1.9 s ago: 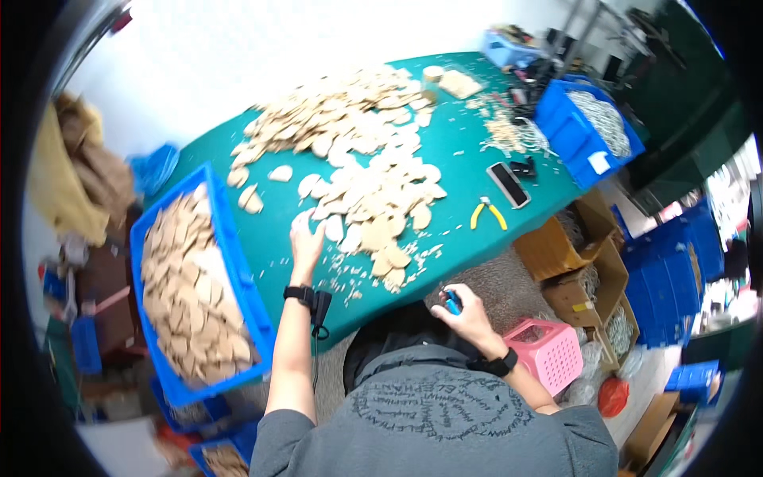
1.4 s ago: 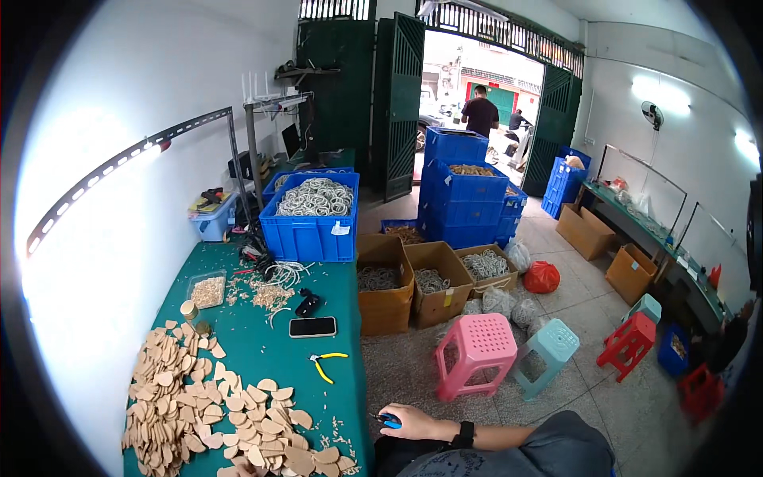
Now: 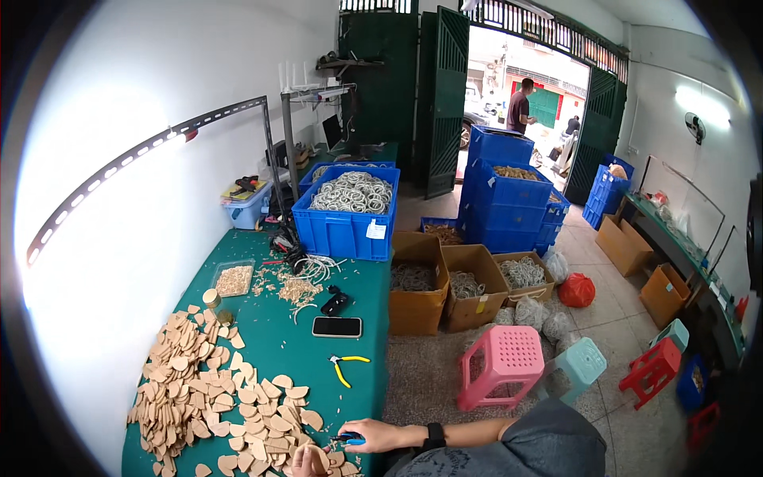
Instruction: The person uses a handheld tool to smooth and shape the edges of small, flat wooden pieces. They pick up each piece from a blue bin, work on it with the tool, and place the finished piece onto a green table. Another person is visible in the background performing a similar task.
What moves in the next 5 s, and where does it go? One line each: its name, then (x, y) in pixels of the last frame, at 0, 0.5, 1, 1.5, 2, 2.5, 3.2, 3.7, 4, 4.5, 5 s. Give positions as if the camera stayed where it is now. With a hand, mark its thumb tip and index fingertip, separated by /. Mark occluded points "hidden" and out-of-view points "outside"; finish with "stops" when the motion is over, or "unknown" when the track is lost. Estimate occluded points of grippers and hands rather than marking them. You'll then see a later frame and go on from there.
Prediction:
blue-handled cutters: (348, 438) (357, 438) (358, 440) (350, 435) (347, 434) (317, 443) (330, 334) (336, 324) (338, 324) (331, 325) (318, 447)
smartphone: (337, 327) (337, 327) (337, 327) (337, 327) (337, 327) (337, 327) (337, 327) (336, 328) (335, 328) (328, 327) (326, 339)
flat wooden piece: (314, 458) (337, 452) (337, 450) (330, 443) (326, 446) (292, 458) outside outside (313, 467) (322, 461) (307, 474)
left hand: (309, 456)/(305, 444) (338, 442)/(343, 443) (336, 440)/(342, 441) (328, 434)/(333, 432) (323, 434)/(325, 431) (285, 449)/(289, 443) outside (302, 473)/(305, 471) (304, 459)/(305, 457) (312, 453)/(312, 450) (300, 466)/(298, 462)
right hand: (346, 450)/(339, 436) (356, 450)/(349, 438) (358, 449)/(350, 437) (352, 445)/(346, 435) (345, 442)/(338, 431) (319, 455)/(309, 445) (333, 343)/(331, 325) (341, 339)/(335, 318) (341, 339)/(337, 318) (331, 336)/(329, 318) (324, 460)/(313, 457)

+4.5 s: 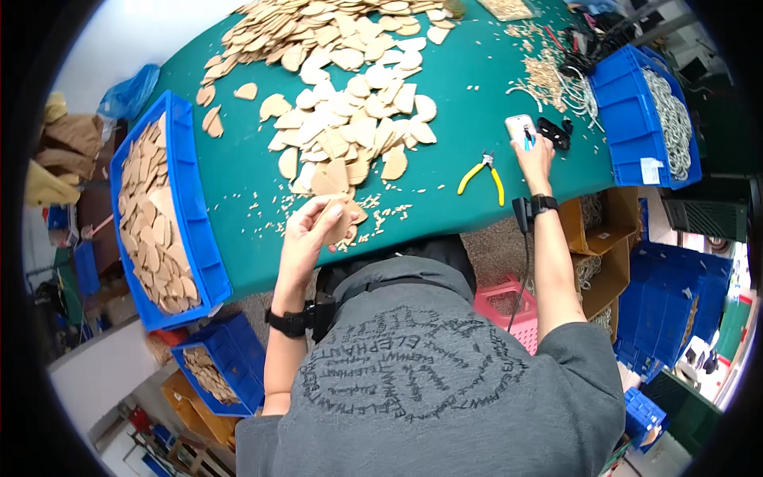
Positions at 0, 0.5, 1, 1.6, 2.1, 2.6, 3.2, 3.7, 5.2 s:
blue-handled cutters: (527, 140) (351, 208) (313, 210) (280, 220) (270, 219) (320, 214) (315, 208) (307, 198) (306, 187)
flat wooden piece: (335, 221) (301, 217) (269, 220) (242, 228) (216, 251) hidden hidden hidden hidden
flat wooden piece: (287, 163) (287, 163) (287, 163) (287, 163) (287, 163) (287, 163) (270, 194) (255, 203) (182, 221)
left hand: (339, 206)/(345, 199) (306, 207)/(313, 196) (274, 215)/(276, 201) (246, 226)/(252, 216) (213, 231)/(215, 237) (240, 176)/(233, 170) (266, 188)/(267, 177) (255, 200)/(257, 183) (173, 218)/(172, 210)
right hand: (514, 144)/(534, 134) (337, 225)/(335, 206) (300, 226)/(299, 211) (272, 234)/(274, 226) (260, 229)/(262, 226) (305, 223)/(311, 218) (303, 218)/(306, 207) (290, 210)/(293, 198) (292, 199)/(297, 197)

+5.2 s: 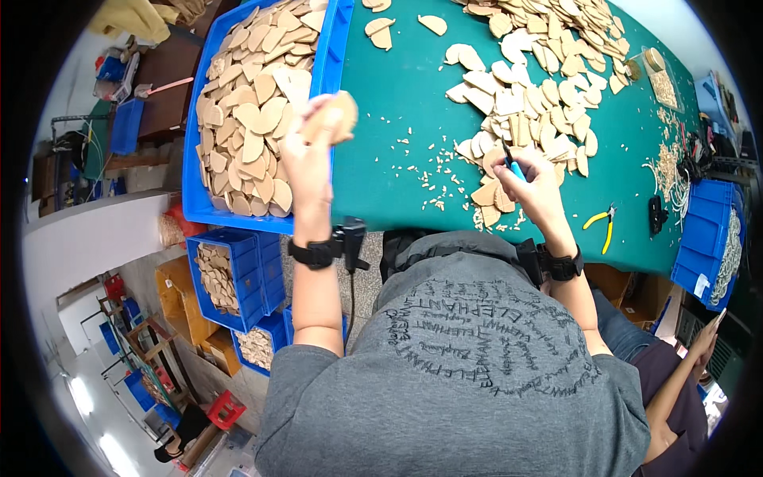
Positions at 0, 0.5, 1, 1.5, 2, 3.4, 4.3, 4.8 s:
blue-handled cutters: (514, 166) (536, 201) (513, 176) (514, 180) (520, 188) (523, 186) (533, 199) (517, 182)
flat wooden piece: hidden (465, 95) (453, 139) (468, 174) (477, 172) (241, 117) hidden hidden
flat wooden piece: hidden hidden (476, 120) (476, 120) (476, 120) (476, 120) (456, 143) (473, 161)
left hand: (335, 110)/(329, 99) (465, 103)/(451, 84) (436, 127)/(457, 130) (485, 165)/(472, 134) (495, 172)/(496, 153) (237, 100)/(247, 101) (454, 122)/(456, 133) (483, 167)/(481, 140)
right hand: (496, 168)/(495, 168) (520, 199)/(519, 196) (498, 180)/(497, 175) (494, 186)/(492, 174) (501, 191)/(499, 171) (506, 187)/(503, 183) (519, 199)/(517, 192) (496, 185)/(495, 171)

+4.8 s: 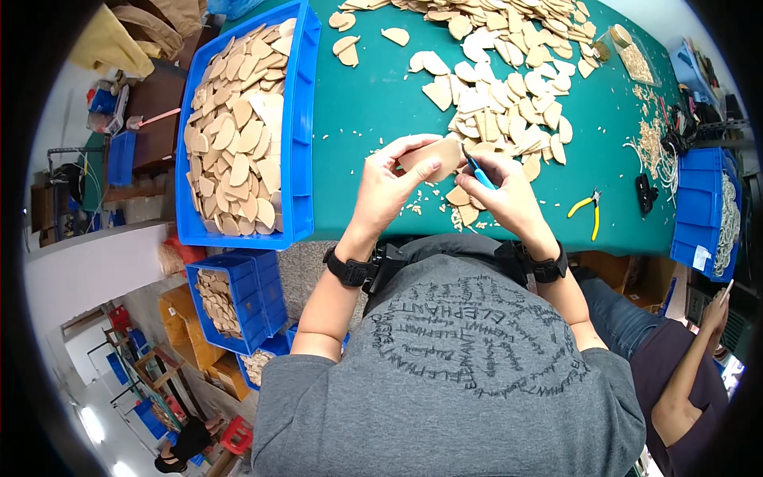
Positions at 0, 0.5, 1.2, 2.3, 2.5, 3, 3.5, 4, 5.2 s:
blue-handled cutters: (480, 174) (485, 170) (482, 171) (411, 160) (390, 162) (465, 195) (525, 219) (505, 177) (483, 180)
flat wooden piece: (433, 159) (435, 161) (432, 161) (389, 196) (238, 178) hidden hidden hidden hidden
small stack of wooden pieces: hidden hidden hidden hidden hidden hidden (466, 106) (454, 153) (432, 158)
left hand: (440, 163)/(438, 138) (440, 164)/(441, 141) (439, 166)/(439, 143) (383, 195)/(387, 173) (235, 183)/(230, 172) (260, 149)/(243, 133) (469, 109)/(464, 105) (459, 156)/(448, 139) (447, 163)/(419, 150)
right hand: (458, 180)/(458, 166) (466, 176)/(465, 162) (463, 178)/(463, 168) (392, 155)/(393, 165) (376, 155)/(376, 162) (448, 193)/(449, 193) (506, 214)/(509, 210) (487, 180)/(488, 171) (465, 185)/(465, 177)

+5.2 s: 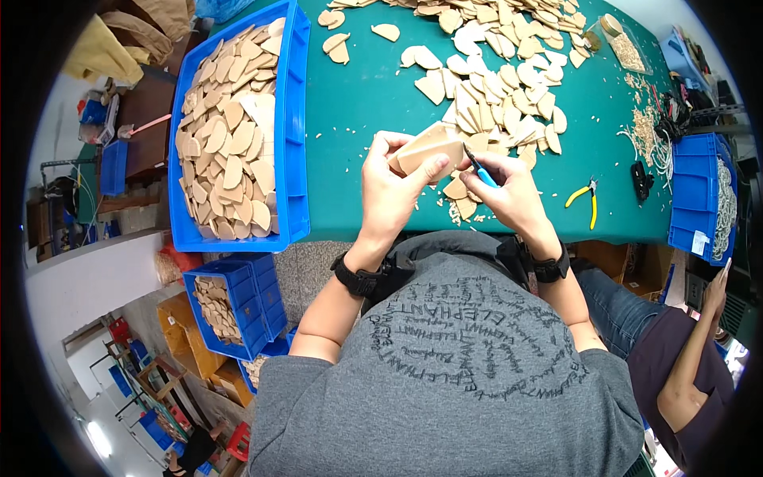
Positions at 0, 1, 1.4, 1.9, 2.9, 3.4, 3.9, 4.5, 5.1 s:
blue-handled cutters: (482, 172) (487, 166) (491, 164) (490, 158) (443, 144) (408, 169) (397, 172) (401, 149) (383, 148)
small stack of wooden pieces: (429, 150) (434, 164) (437, 160) (434, 156) (404, 184) (343, 184) (334, 177) (341, 184) (201, 191)
left hand: (445, 155)/(416, 143) (446, 165)/(437, 148) (448, 163)/(440, 144) (446, 159)/(438, 142) (397, 174)/(413, 163) (342, 185)/(344, 169) (338, 187)/(330, 166) (336, 185)/(347, 164) (194, 196)/(194, 188)
right hand: (464, 177)/(462, 169) (470, 172)/(468, 160) (473, 169)/(470, 157) (472, 164)/(469, 152) (420, 134)/(410, 143) (395, 181)/(387, 159) (390, 182)/(377, 157) (372, 167)/(368, 153) (362, 151)/(362, 152)

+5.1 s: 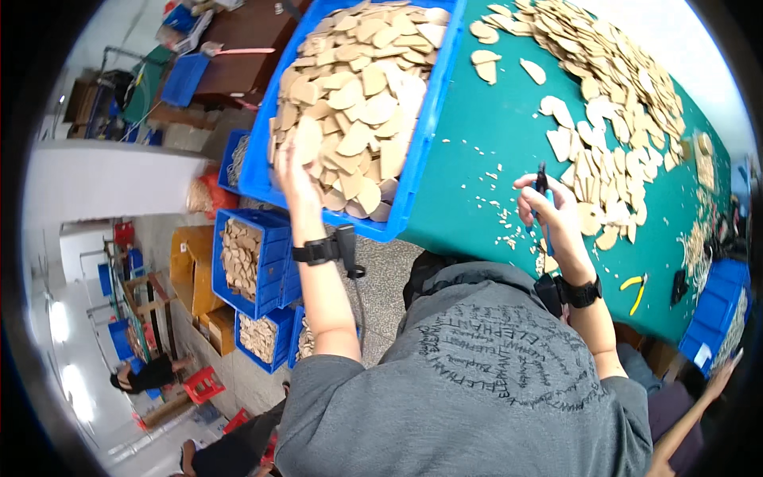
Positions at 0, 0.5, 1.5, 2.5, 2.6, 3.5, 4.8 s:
blue-handled cutters: (542, 194) (575, 255) (639, 224) (637, 243) (633, 235) (621, 244) (608, 247)
small stack of wooden pieces: hidden hidden (612, 215) (596, 217) (598, 216) (595, 234) (590, 218)
left hand: (297, 144)/(296, 135) (557, 176)/(551, 151) (606, 214)/(601, 209) (577, 208)/(571, 190) (580, 214)/(578, 191) (596, 251)/(611, 209) (598, 227)/(592, 206)
right hand: (525, 189)/(518, 188) (562, 252)/(566, 243) (624, 219)/(628, 209) (618, 231)/(631, 217) (617, 224)/(626, 209) (604, 237)/(612, 223) (596, 246)/(592, 237)

